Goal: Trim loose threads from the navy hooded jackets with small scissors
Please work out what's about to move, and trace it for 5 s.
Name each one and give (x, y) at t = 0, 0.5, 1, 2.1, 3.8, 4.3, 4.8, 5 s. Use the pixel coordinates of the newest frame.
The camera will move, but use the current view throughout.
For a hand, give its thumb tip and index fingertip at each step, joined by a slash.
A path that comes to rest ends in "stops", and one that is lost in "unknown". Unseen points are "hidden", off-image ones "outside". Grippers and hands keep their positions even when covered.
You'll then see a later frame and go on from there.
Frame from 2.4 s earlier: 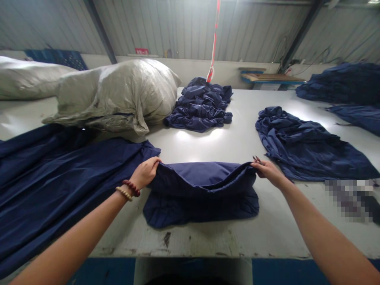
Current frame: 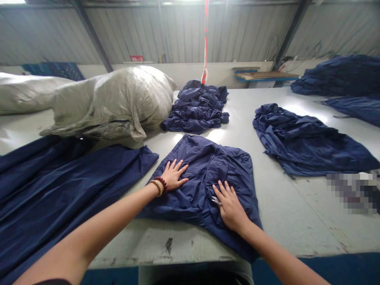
navy hooded jacket: (202, 187) (203, 196) (215, 192) (214, 207) (205, 163) (206, 158) stops
small thread scissors: (217, 201) (229, 185) (238, 175) (220, 156) (219, 124) (226, 118) stops
left hand: (187, 179)/(187, 165) (194, 179)/(191, 170) (202, 209)/(194, 190) (193, 182)/(190, 170) (189, 125)/(189, 126) unknown
right hand: (221, 202)/(212, 186) (230, 184)/(227, 172) (243, 173)/(229, 165) (214, 158)/(221, 163) (214, 124)/(216, 126) (221, 118)/(224, 122) (221, 116)/(224, 121) (217, 121)/(220, 122)

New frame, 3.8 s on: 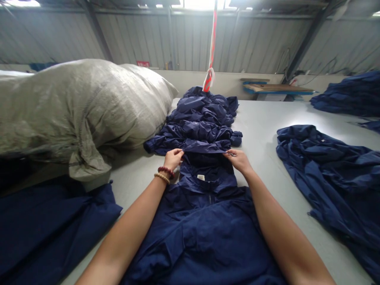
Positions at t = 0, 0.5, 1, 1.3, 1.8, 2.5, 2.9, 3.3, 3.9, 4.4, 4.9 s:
navy hooded jacket: (205, 226) (207, 224) (207, 225) (208, 226) (208, 228) (208, 225) (208, 226) (208, 225) (210, 233) (213, 232) (213, 232)
small thread scissors: (230, 154) (245, 150) (245, 149) (241, 150) (232, 162) (241, 150) (242, 148) (241, 147) (240, 150) (241, 166) (243, 170)
right hand: (223, 154)/(225, 156) (237, 150)/(240, 154) (238, 148)/(241, 153) (229, 152)/(233, 151) (223, 165)/(235, 171) (237, 153)/(243, 156) (238, 153)/(239, 156) (236, 152)/(237, 154) (233, 150)/(237, 156) (228, 173)/(228, 176) (233, 173)/(232, 170)

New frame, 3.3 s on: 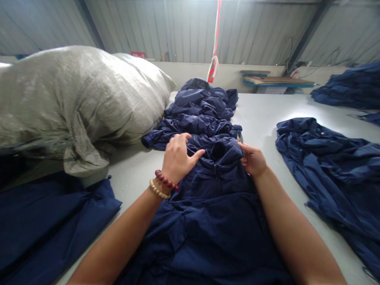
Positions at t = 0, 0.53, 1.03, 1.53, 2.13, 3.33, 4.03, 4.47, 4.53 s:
navy hooded jacket: (208, 218) (209, 225) (213, 224) (213, 225) stops
small thread scissors: (240, 140) (240, 143) (241, 158) (243, 163) (243, 168) stops
left hand: (204, 156)/(195, 141) (222, 171)/(222, 165) (226, 175)/(219, 163) (225, 171)/(218, 163) (224, 172)/(213, 169) (228, 174)/(213, 170) stops
right hand: (236, 145)/(236, 147) (232, 143)/(237, 149) (228, 166)/(228, 169) (233, 166)/(232, 163) (235, 175)/(238, 172) (235, 176)/(237, 173) (236, 175)/(237, 172) (235, 173)/(237, 171) (235, 172)/(237, 170)

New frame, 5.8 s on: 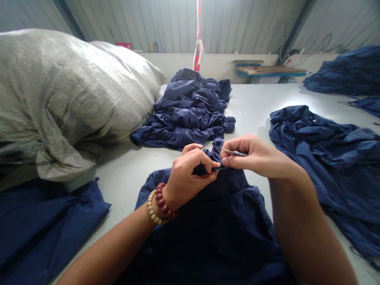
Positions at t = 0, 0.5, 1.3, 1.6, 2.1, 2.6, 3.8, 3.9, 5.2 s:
small thread scissors: (236, 154) (236, 152) (243, 143) (238, 148) (230, 158) (221, 162) (237, 136) (230, 145) (234, 150)
left hand: (217, 168)/(209, 173) (216, 167)/(208, 171) (218, 168)/(204, 169) (220, 169)/(202, 167) (220, 167)/(204, 161) (218, 168)/(203, 154) (202, 168)/(201, 167) (205, 167)/(205, 165) (211, 153)/(212, 152)
right hand: (220, 165)/(226, 166) (220, 163)/(221, 165) (226, 154)/(231, 157) (221, 156)/(221, 157) (215, 168)/(214, 168) (208, 172)/(211, 172) (224, 138)/(223, 139) (215, 149)/(215, 149) (224, 154)/(228, 157)

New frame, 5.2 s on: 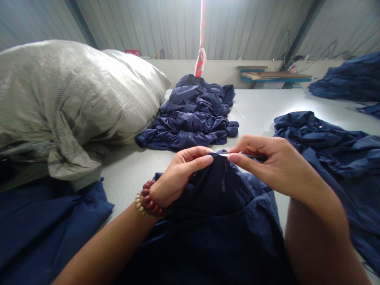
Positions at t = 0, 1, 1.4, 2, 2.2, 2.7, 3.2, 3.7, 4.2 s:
navy hooded jacket: (208, 226) (209, 225) (208, 224) (209, 226) (209, 226) (208, 225) (208, 226) (202, 225) outside
small thread scissors: (237, 155) (237, 153) (241, 151) (247, 158) (248, 159) (238, 158) (224, 156) (235, 139) (320, 238)
left hand: (215, 157)/(215, 156) (215, 156)/(215, 155) (213, 155)/(213, 155) (206, 162)/(205, 162) (207, 163)/(206, 162) (202, 172)/(204, 173) (207, 174)/(198, 181) (208, 168)/(201, 186) (197, 218)/(193, 217)
right hand: (227, 158)/(231, 161) (224, 155)/(229, 160) (224, 151)/(230, 157) unknown

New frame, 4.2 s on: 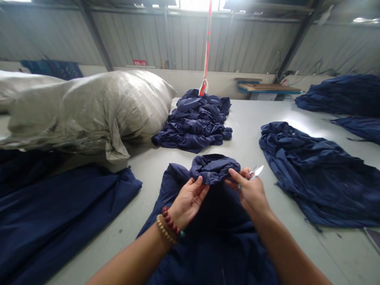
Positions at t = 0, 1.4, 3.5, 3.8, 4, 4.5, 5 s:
navy hooded jacket: (208, 226) (206, 281) outside outside outside outside outside
small thread scissors: (254, 175) (241, 227) (265, 234) (263, 236) (262, 238) (259, 223) (243, 257)
left hand: (203, 176)/(201, 175) (193, 231)/(195, 226) unknown
right hand: (229, 170)/(246, 178) (220, 223)/(234, 226) (252, 226)/(247, 225) (245, 231)/(248, 238) (243, 231)/(246, 240) (244, 213)/(248, 223) (216, 238)/(237, 260)

